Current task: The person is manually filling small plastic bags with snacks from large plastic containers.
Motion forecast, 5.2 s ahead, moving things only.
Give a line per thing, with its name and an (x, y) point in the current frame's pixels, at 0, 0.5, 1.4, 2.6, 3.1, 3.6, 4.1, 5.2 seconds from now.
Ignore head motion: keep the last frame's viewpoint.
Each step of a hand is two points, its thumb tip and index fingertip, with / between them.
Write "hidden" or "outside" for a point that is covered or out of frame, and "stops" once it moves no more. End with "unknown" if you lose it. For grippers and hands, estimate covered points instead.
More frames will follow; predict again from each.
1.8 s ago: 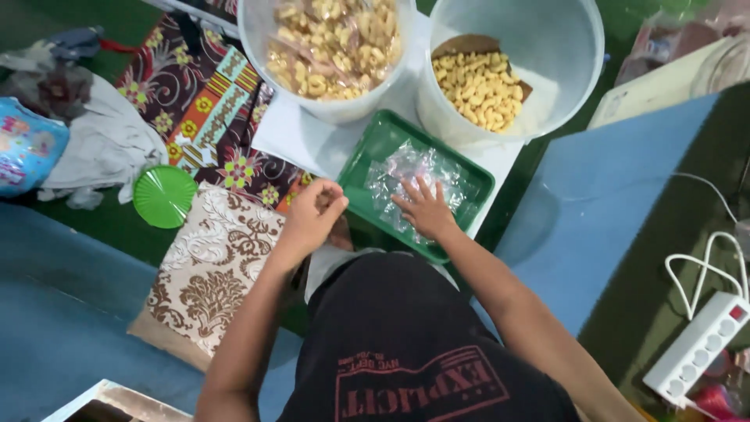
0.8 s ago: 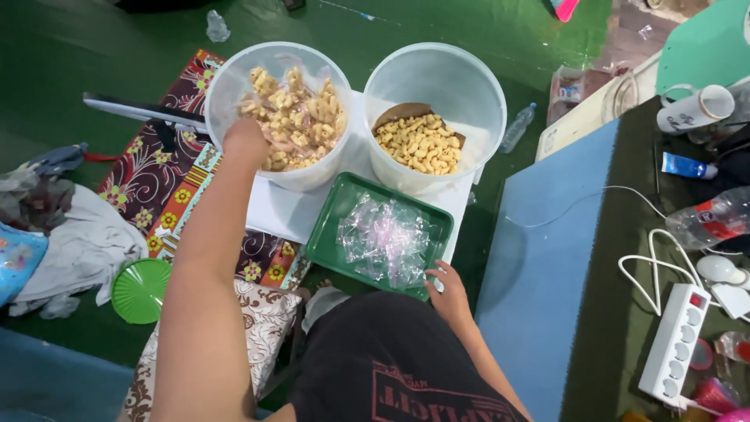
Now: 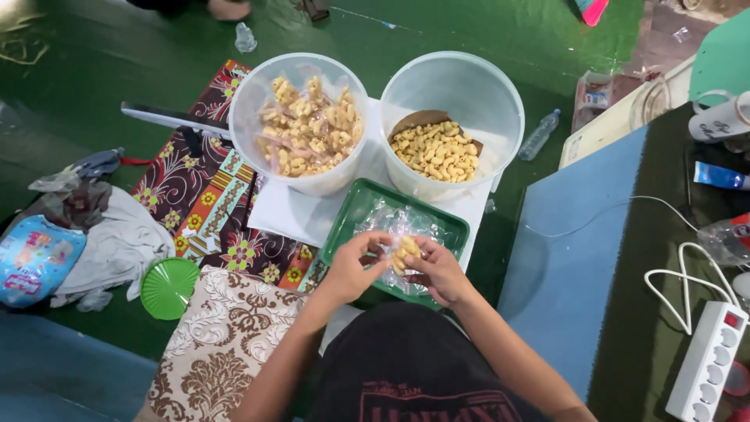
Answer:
small clear plastic snack bag: (403, 253) (405, 251) (405, 272) (447, 212) (481, 110) (458, 123) hidden hidden
left hand: (389, 266)/(391, 239) (388, 261)/(387, 258) (405, 279)/(400, 281) (391, 254)/(385, 247) (372, 270)/(370, 266) (332, 263)/(332, 260) (314, 131)/(316, 119) (374, 244)/(375, 245)
right hand: (406, 257)/(405, 240) (420, 248)/(421, 240) (408, 272)/(409, 272) (467, 212)/(468, 205) (501, 96)/(501, 89) (484, 126)/(491, 120) (444, 244)/(443, 236) (424, 289)/(429, 244)

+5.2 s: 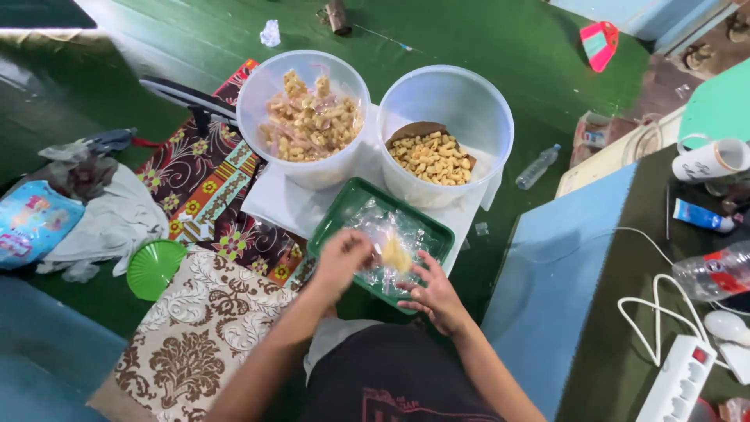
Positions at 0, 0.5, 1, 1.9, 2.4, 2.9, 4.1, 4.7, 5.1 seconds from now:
small clear plastic snack bag: (394, 253) (438, 303) (443, 300) (388, 263) (469, 132) (446, 142) hidden hidden hidden
left hand: (368, 245)/(369, 246) (441, 319)/(437, 317) (434, 300)/(426, 306) (370, 261)/(364, 256) (357, 271)/(353, 271) (332, 281)/(330, 282) (313, 192)/(314, 187) (330, 139)/(342, 110) (325, 121)/(336, 116)
right hand: (410, 294)/(421, 254) (438, 316)/(444, 310) (446, 312)/(451, 312) (407, 260)/(403, 254) (485, 129)/(484, 118) (464, 137)/(461, 133) (386, 278)/(382, 251) (431, 309)/(435, 296) (431, 302)/(435, 289)

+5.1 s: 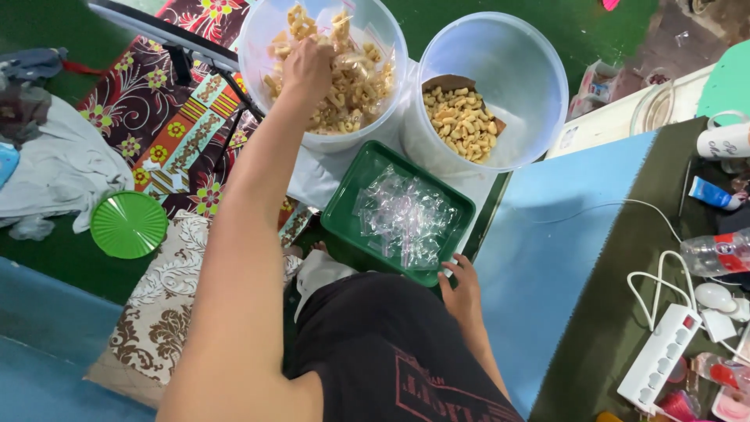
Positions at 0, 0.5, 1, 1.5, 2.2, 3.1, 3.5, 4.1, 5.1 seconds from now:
small clear plastic snack bag: hidden (302, 79) (381, 245) (395, 240) (412, 247) (393, 256) (399, 246) (409, 251) (473, 93)
left hand: (321, 62)/(334, 56) (311, 90)/(292, 62) (386, 255)/(382, 238) (382, 245)/(378, 235) (409, 248)/(409, 226) (394, 268)/(390, 271) (389, 258)/(382, 253) (393, 253)/(392, 248) (333, 254)/(330, 251)
right hand: (440, 277)/(444, 265) (414, 243)/(411, 231) (399, 237)/(403, 239) (411, 240)/(415, 235) (418, 243)/(423, 239) (399, 260)/(399, 260) (401, 262)/(407, 262) (424, 249)/(407, 238) (484, 79)/(484, 76)

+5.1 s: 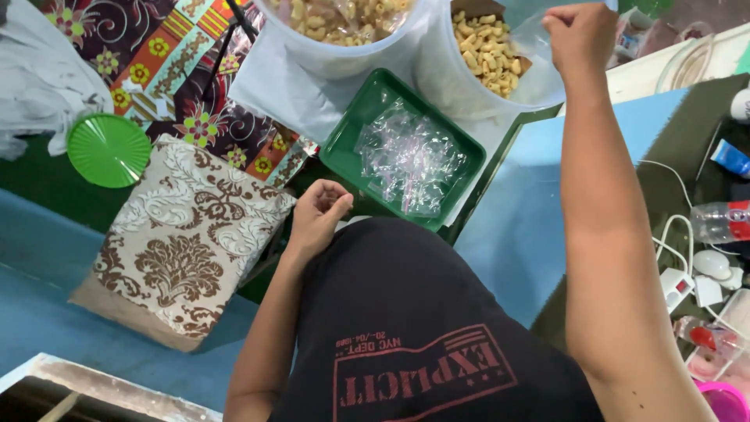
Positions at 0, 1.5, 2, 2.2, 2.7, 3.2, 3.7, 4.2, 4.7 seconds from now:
small clear plastic snack bag: hidden hidden (440, 201) (455, 214) (466, 227) (432, 216) (409, 203) (406, 197) (405, 197)
left hand: (348, 200)/(345, 197) outside (427, 186)/(425, 183) (434, 207)/(431, 205) (466, 230)/(463, 228) (434, 221)/(430, 211) (409, 203)/(405, 211) (404, 200)/(406, 200) (405, 195)/(402, 206)
right hand: (548, 18)/(550, 13) (448, 217)/(449, 209) (442, 204)/(442, 193) (450, 227)/(454, 210) (463, 219)/(467, 217) (435, 213)/(436, 208) (409, 202)/(412, 201) (411, 194)/(416, 191) (404, 196)/(410, 195)

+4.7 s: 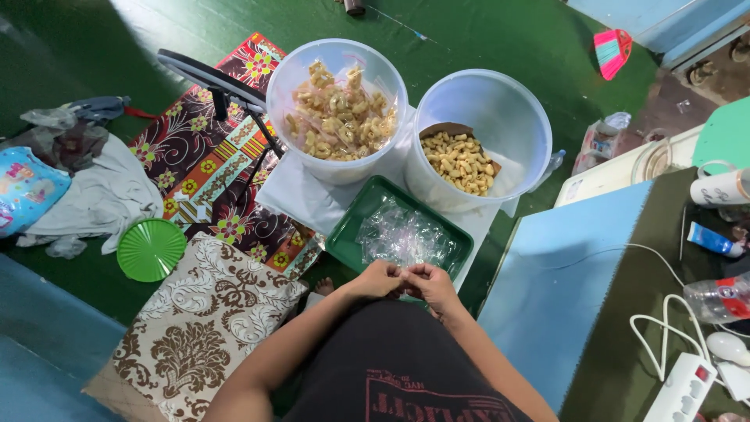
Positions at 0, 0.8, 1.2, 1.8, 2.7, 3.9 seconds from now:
small clear plastic snack bag: (403, 277) (400, 278) (401, 264) (408, 261) (494, 130) hidden
left hand: (404, 276)/(402, 286) (402, 276)/(396, 282) (399, 266)/(392, 267) (387, 262)/(386, 257) (366, 259)/(365, 259) (348, 116)/(346, 117)
right hand: (401, 273)/(407, 273) (405, 279)/(405, 271) (410, 274)/(411, 268) (415, 261)/(415, 256) (509, 119)/(506, 116) (463, 293)/(455, 285)

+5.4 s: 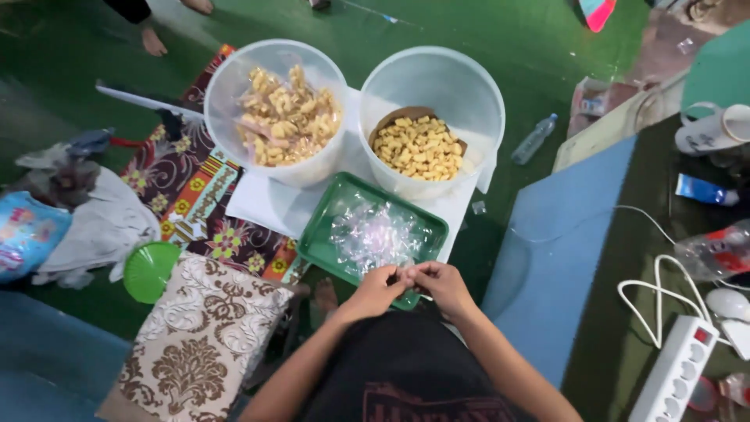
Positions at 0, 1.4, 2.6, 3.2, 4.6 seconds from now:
small clear plastic snack bag: (407, 277) (399, 237) (402, 235) hidden hidden
left hand: (408, 283)/(403, 289) (368, 257)/(361, 251) (322, 253)/(317, 252) (291, 182)/(292, 177) (373, 277)/(372, 278)
right hand: (411, 273)/(411, 273) (420, 234)/(423, 234) (410, 240)/(419, 220) (380, 280)/(369, 261) (386, 270)/(411, 245)

